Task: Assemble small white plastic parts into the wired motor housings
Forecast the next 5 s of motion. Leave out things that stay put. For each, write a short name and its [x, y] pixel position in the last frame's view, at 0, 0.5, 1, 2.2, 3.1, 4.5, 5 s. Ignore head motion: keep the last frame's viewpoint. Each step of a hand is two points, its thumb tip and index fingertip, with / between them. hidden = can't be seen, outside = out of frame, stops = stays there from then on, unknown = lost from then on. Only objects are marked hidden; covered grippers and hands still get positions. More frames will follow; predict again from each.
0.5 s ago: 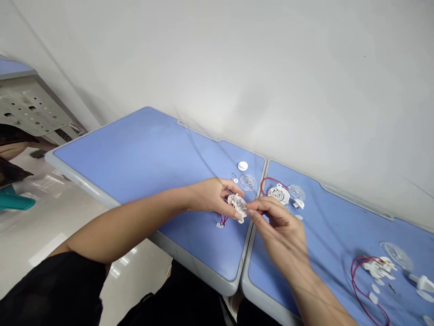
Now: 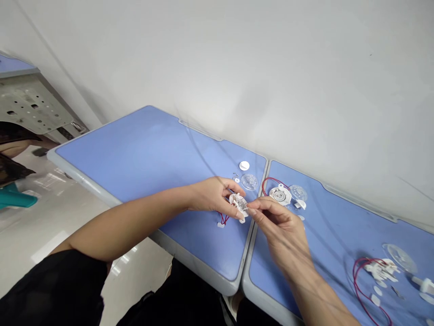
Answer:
white motor housing with red wires: [239, 205] [238, 205] [239, 204] [236, 194] [232, 188] [236, 207] [236, 207]
small white plastic gear: [221, 225] [221, 225] [221, 225] [221, 225] [219, 225] [240, 205] [240, 208]
left hand: [244, 222]/[246, 198] [244, 222]/[245, 198] [244, 220]/[245, 197] [239, 208]/[242, 187] [233, 202]/[238, 182] [239, 221]/[244, 200] [240, 222]/[245, 203]
right hand: [249, 207]/[248, 208] [248, 208]/[246, 208] [251, 209]/[247, 210] [266, 210]/[265, 209] [224, 225]/[221, 228] [241, 205]/[239, 206] [242, 207]/[240, 209]

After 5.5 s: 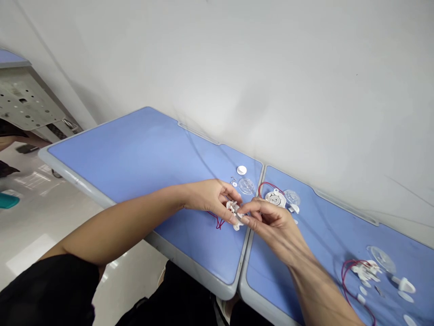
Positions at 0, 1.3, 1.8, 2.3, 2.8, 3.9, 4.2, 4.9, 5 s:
white motor housing with red wires: [234, 212] [235, 211] [236, 209] [236, 208] [235, 207] [226, 182] [225, 183] stops
small white plastic gear: [239, 216] [239, 218] [269, 217] [266, 217] [258, 216] [237, 209] [231, 207] [233, 212] [235, 213]
left hand: [240, 229]/[246, 209] [237, 230]/[243, 204] [234, 225]/[243, 202] [236, 222]/[243, 200] [235, 222]/[243, 201] [225, 193]/[233, 174] [226, 193]/[233, 174] [226, 196]/[234, 179] [227, 198]/[234, 180]
right hand: [241, 215]/[238, 215] [242, 220]/[242, 218] [264, 220]/[256, 213] [263, 214]/[255, 217] [260, 213]/[254, 215] [227, 200]/[224, 198] [233, 207]/[227, 200] [232, 211]/[231, 209] [234, 213]/[233, 210]

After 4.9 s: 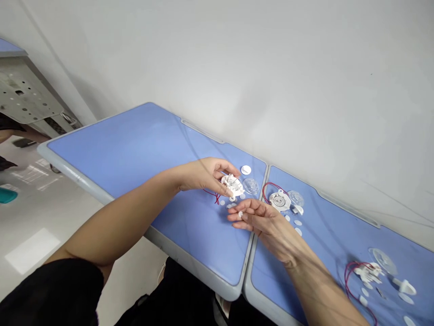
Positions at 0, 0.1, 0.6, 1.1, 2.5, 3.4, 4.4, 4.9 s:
white motor housing with red wires: [233, 187] [233, 187] [233, 188] [237, 200] [243, 212] stops
small white plastic gear: [240, 214] [242, 215] [250, 217] [257, 212] [253, 217] [251, 216] stops
left hand: [234, 197]/[241, 179] [234, 199]/[241, 180] [234, 200]/[241, 181] [238, 214]/[246, 192] [246, 226]/[252, 199] [245, 227]/[250, 199] [245, 226]/[251, 199] [245, 227]/[253, 197]
right hand: [239, 212]/[237, 210] [241, 215]/[239, 211] [252, 215]/[250, 213] [258, 211]/[258, 211] [257, 215]/[253, 213] [254, 215]/[251, 215] [255, 215]/[251, 213] [252, 214]/[250, 215]

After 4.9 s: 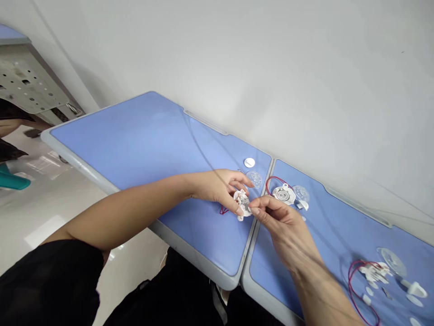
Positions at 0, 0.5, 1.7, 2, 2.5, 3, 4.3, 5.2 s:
white motor housing with red wires: [242, 203] [245, 203] [243, 202] [243, 201] [243, 201] [229, 172] [232, 173] [238, 189]
small white plastic gear: hidden hidden hidden hidden hidden [235, 202] [253, 188] [256, 195]
left hand: [244, 219]/[254, 189] [247, 218]/[254, 189] [249, 216]/[254, 188] [248, 216]/[254, 187] [246, 217]/[256, 186] [227, 180]/[243, 154] [230, 180]/[243, 157] [241, 199]/[251, 174]
right hand: [252, 206]/[250, 208] [258, 204]/[254, 204] [251, 206]/[250, 207] [251, 207]/[249, 209] [253, 210]/[252, 206] [240, 206]/[234, 207] [257, 188]/[251, 190] [259, 191]/[256, 197]

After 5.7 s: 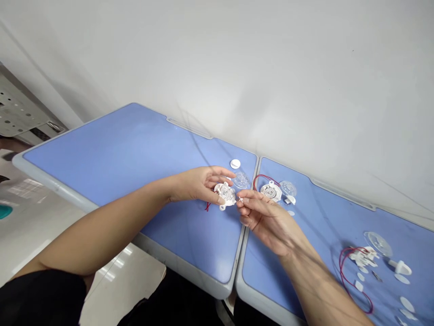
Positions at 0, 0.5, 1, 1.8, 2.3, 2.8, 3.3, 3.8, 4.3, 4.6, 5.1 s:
white motor housing with red wires: [225, 195] [225, 194] [225, 196] [226, 198] [227, 198] [227, 199] [227, 199] [224, 187] [221, 182] [221, 183] [223, 188]
small white plastic gear: hidden hidden hidden hidden hidden hidden hidden hidden [220, 220] [220, 222] [230, 213]
left hand: [226, 205]/[237, 179] [225, 206]/[237, 180] [226, 209]/[238, 181] [227, 211]/[239, 183] [226, 210]/[240, 182] [228, 213]/[239, 183] [229, 213]/[239, 184] [228, 197]/[233, 172] [224, 190]/[229, 169] [224, 192]/[231, 169] [226, 197]/[234, 174]
right hand: [242, 199]/[240, 195] [242, 199]/[238, 194] [245, 195]/[243, 193] [236, 197]/[235, 197] [237, 197]/[236, 201] [244, 200]/[237, 205] [246, 200]/[240, 205] [240, 210]/[232, 215] [227, 219]/[220, 223] [226, 222]/[217, 222] [233, 214]/[230, 219]

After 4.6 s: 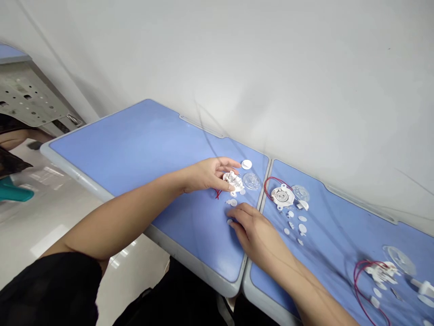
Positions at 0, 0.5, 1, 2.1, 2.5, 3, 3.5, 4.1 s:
white motor housing with red wires: [233, 182] [235, 187] [239, 198] stops
small white plastic gear: [229, 221] [241, 213] [248, 201] [246, 199] [246, 200] hidden hidden hidden
left hand: [236, 191]/[243, 169] [238, 197]/[246, 173] [244, 208]/[250, 181] [243, 207]/[249, 181] [242, 208]/[250, 179] [241, 211]/[251, 179] [240, 214]/[253, 183] [241, 215]/[256, 178]
right hand: [235, 221]/[226, 221] [244, 214]/[241, 218] [255, 202]/[248, 204] [253, 203]/[248, 205] [254, 204]/[246, 206] [247, 204]/[242, 201] [245, 207]/[238, 204] [246, 208]/[239, 205]

